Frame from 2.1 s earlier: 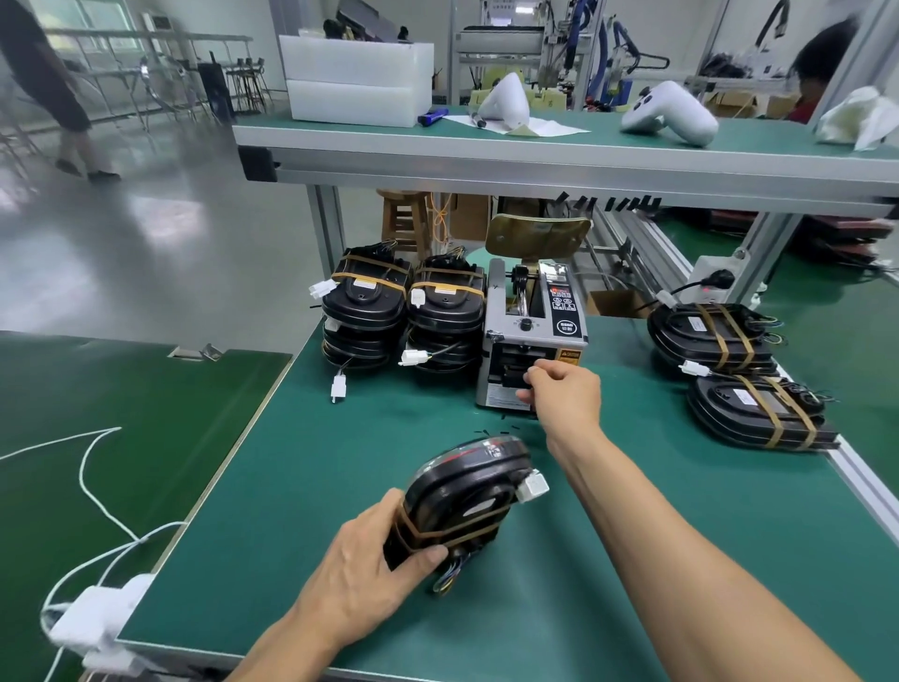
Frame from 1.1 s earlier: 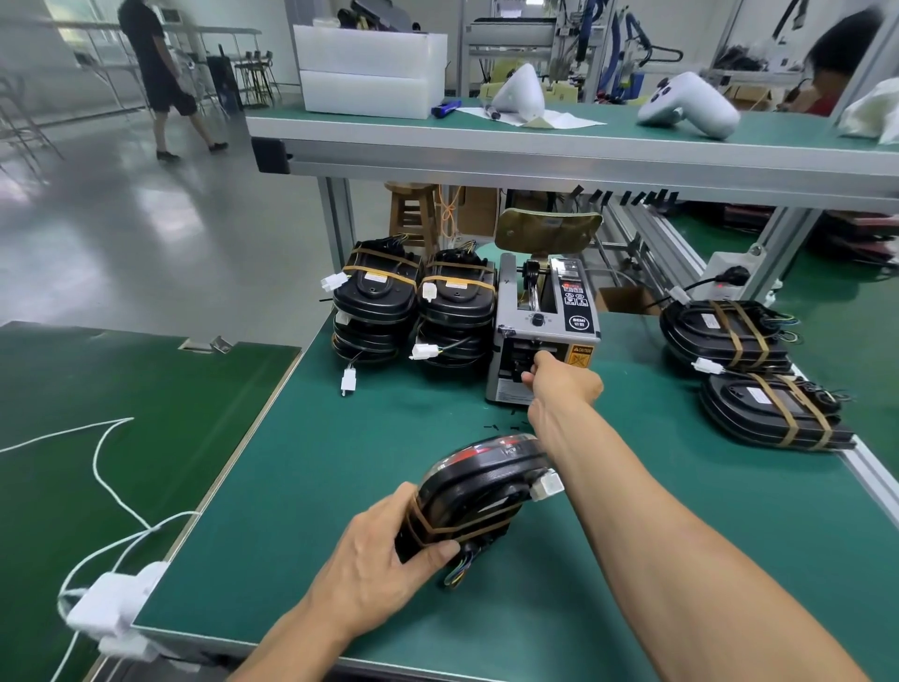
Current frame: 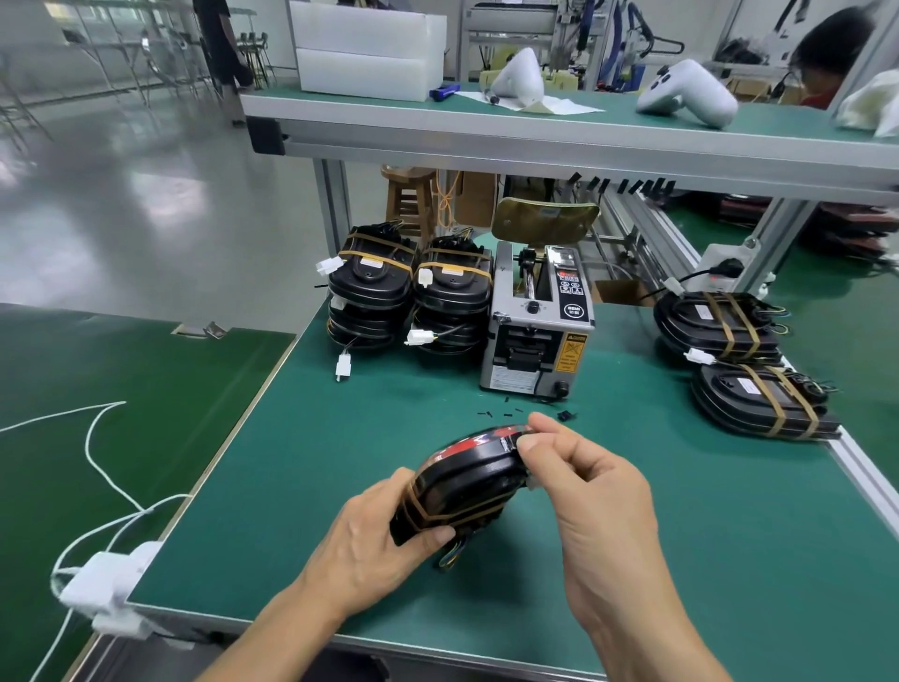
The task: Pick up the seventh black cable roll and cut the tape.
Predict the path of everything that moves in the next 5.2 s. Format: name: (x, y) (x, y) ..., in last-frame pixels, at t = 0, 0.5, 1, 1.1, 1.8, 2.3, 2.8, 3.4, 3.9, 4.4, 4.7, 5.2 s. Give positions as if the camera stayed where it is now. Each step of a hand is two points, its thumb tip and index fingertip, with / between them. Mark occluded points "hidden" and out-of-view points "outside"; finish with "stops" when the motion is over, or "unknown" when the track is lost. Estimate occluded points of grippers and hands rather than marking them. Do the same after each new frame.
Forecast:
left hand: (448, 522)/(422, 502) (449, 523)/(421, 505) (448, 524)/(423, 502) (448, 524)/(423, 503) (449, 524)/(426, 501) (449, 524)/(428, 496) (450, 526)/(426, 494) (451, 525)/(427, 493) (451, 524)/(429, 492) (452, 525)/(430, 493) (449, 528)/(429, 490) (450, 523)/(435, 485)
right hand: (522, 441)/(517, 457) (522, 443)/(520, 459) (521, 444)/(519, 451) (521, 444)/(519, 451) (519, 446)/(518, 452) (516, 450)/(518, 449) (518, 451)/(520, 452) (516, 449)/(523, 454) (520, 448)/(529, 435) (531, 442)/(520, 432) (496, 445)/(514, 428) (491, 500)/(501, 413)

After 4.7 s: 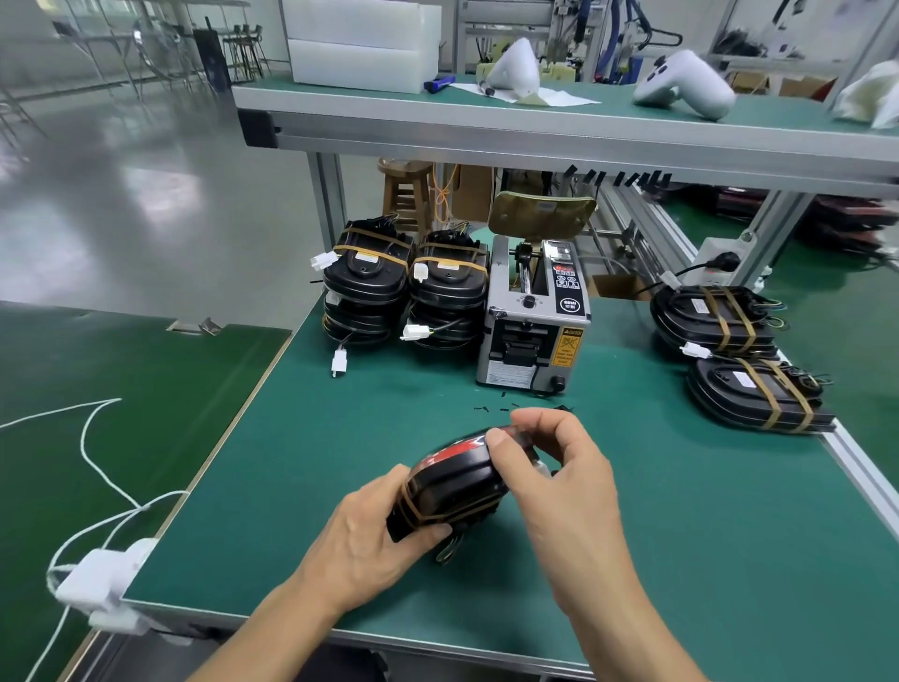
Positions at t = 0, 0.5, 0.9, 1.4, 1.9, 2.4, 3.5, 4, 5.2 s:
left hand: (445, 522)/(425, 485) (446, 517)/(431, 480) (440, 534)/(431, 455) (414, 522)/(404, 471) (435, 519)/(421, 462) (438, 517)/(420, 471) (440, 520)/(419, 471) (447, 532)/(421, 489) (447, 536)/(417, 501)
right hand: (491, 439)/(510, 423) (486, 494)/(497, 408) (447, 471)/(456, 400) (398, 489)/(410, 449) (429, 402)/(429, 376) (543, 353)/(530, 349) (522, 358)/(524, 363) (463, 452)/(461, 461) (467, 459)/(468, 482)

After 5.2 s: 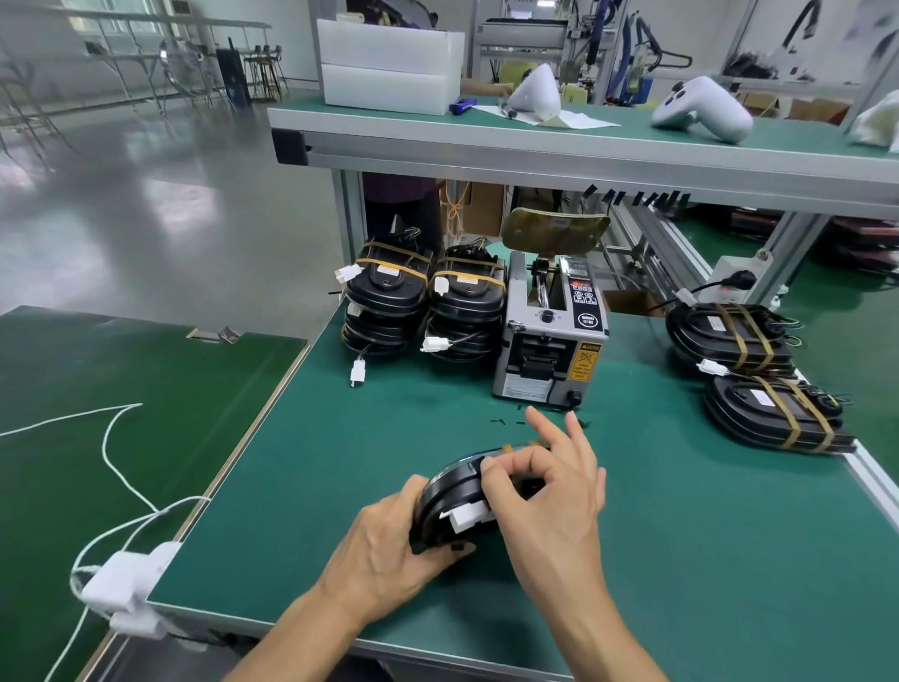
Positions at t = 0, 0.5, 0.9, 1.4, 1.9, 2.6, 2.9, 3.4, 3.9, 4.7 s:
black oval cable roll with tan rubber bands: (475, 499) (474, 501) (475, 500) (474, 500) (474, 502) (472, 504) (474, 503) (489, 500) (501, 498) (501, 495)
left hand: (467, 548)/(437, 511) (468, 546)/(436, 506) (467, 546)/(437, 505) (467, 548)/(440, 512) (465, 548)/(435, 510) (464, 544)/(440, 507) (464, 545)/(445, 503) (458, 546)/(440, 507) (465, 545)/(446, 499) (466, 545)/(449, 494)
right hand: (489, 470)/(490, 493) (486, 475)/(489, 493) (486, 478)/(487, 494) (488, 474)/(490, 494) (487, 473)/(491, 493) (482, 466)/(500, 468) (497, 462)/(504, 455) (450, 475)/(497, 433) (571, 379)/(560, 388) (545, 357)/(549, 362)

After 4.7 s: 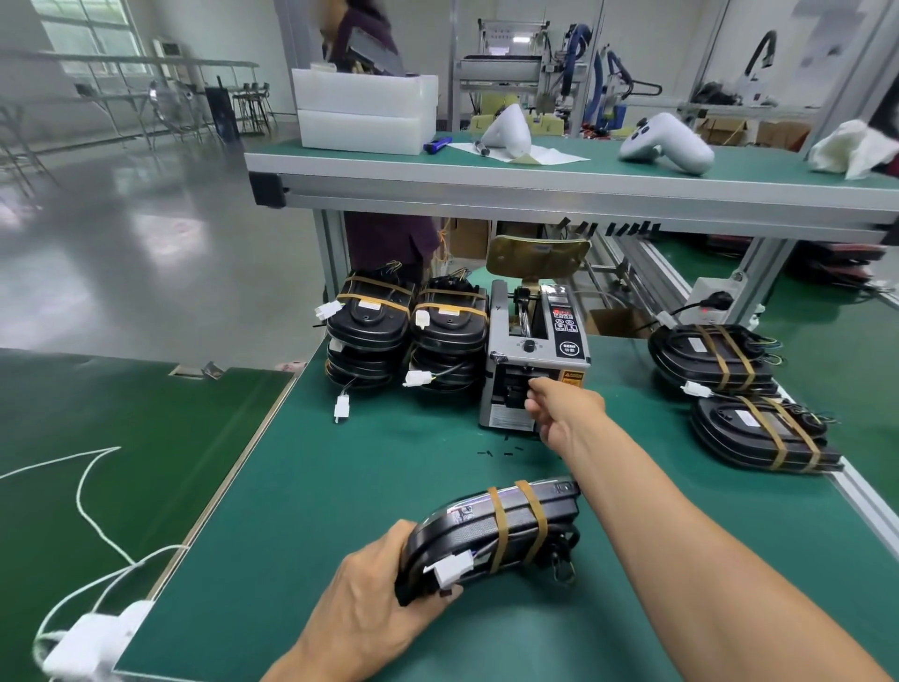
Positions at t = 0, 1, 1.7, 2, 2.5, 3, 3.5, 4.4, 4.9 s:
left hand: (453, 591)/(434, 536) (455, 592)/(427, 557) stops
right hand: (529, 386)/(534, 391) (581, 488)/(578, 500) (575, 495)/(573, 503) (576, 494)/(575, 501) (576, 499)/(575, 510) (577, 500)/(577, 508) (576, 500)/(578, 509) (574, 485)/(586, 490) (568, 485)/(571, 487)

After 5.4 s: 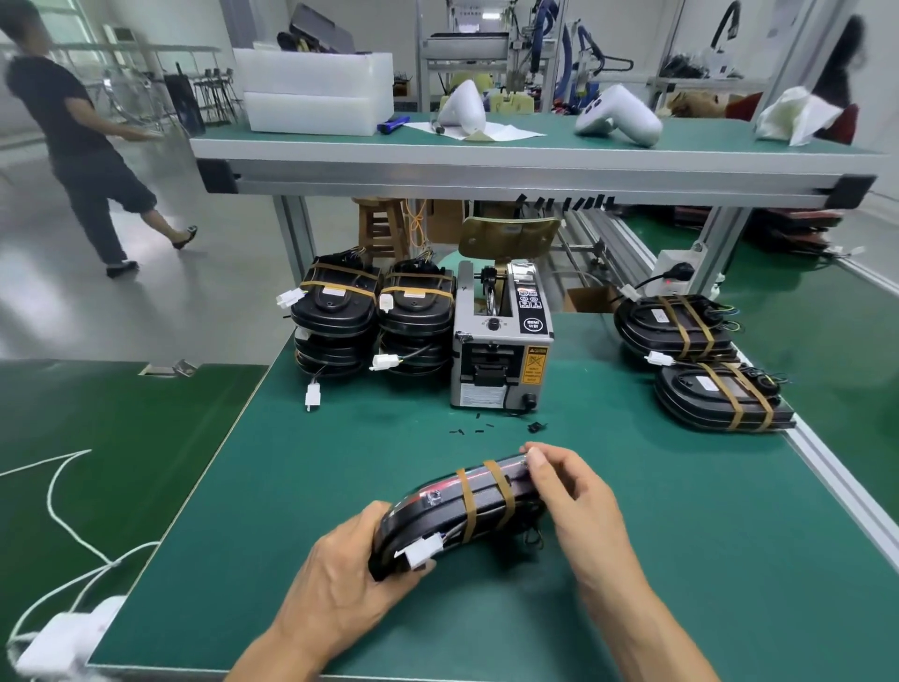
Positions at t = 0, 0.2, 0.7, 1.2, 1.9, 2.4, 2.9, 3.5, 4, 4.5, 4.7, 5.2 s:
right hand: (526, 456)/(520, 451) (509, 466)/(508, 460) (512, 476)/(510, 455) (527, 493)/(525, 433) (512, 457)/(514, 465) (525, 469)/(519, 463) (516, 447)/(512, 457) (531, 455)/(530, 451) (504, 458)/(497, 453) (521, 449)/(506, 448) (521, 447)/(510, 448) (539, 407)/(540, 417)

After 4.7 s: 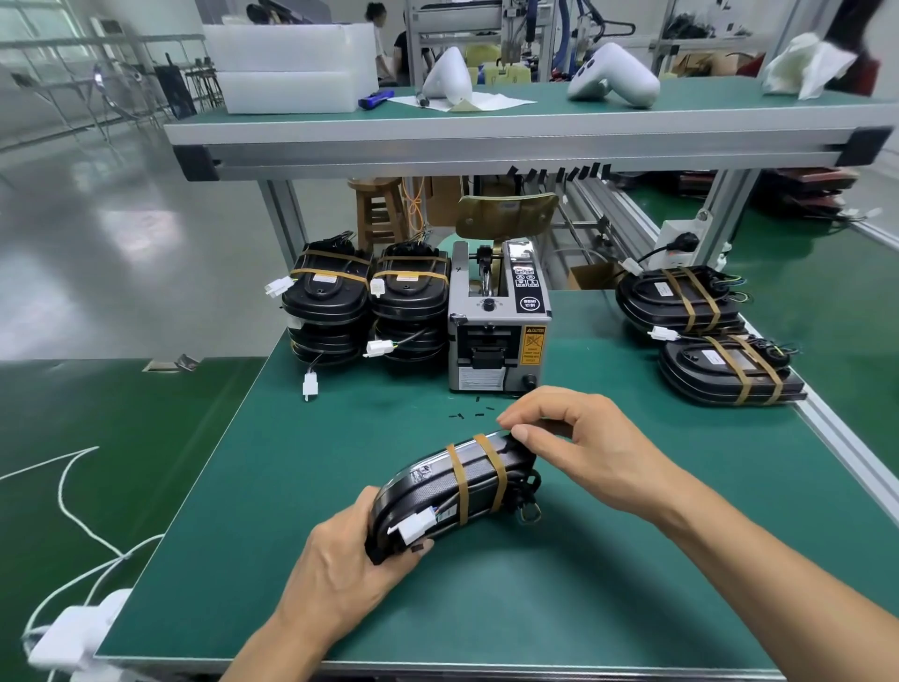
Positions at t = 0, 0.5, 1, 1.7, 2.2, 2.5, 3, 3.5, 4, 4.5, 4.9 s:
black oval cable roll with tan rubber bands: (452, 488) (454, 486) (453, 488) (456, 488) (416, 497) (415, 485) stops
left hand: (421, 541)/(390, 514) (421, 541)/(394, 510) (422, 544)/(400, 503) (429, 552)/(405, 504) (415, 551)/(382, 454) (403, 538)/(391, 485) (402, 536)/(383, 477) (398, 530)/(377, 484) (399, 531)/(377, 483) (407, 533)/(379, 497) (404, 534)/(379, 494)
right hand: (518, 430)/(507, 431) (536, 388)/(537, 398) (540, 418)/(539, 416) (516, 456)/(504, 442) (381, 494)/(397, 450) (405, 416)/(396, 386) (503, 357)/(490, 358) (496, 347)/(498, 348) (495, 359)/(500, 367) (468, 411)/(468, 419) (440, 428)/(439, 436)

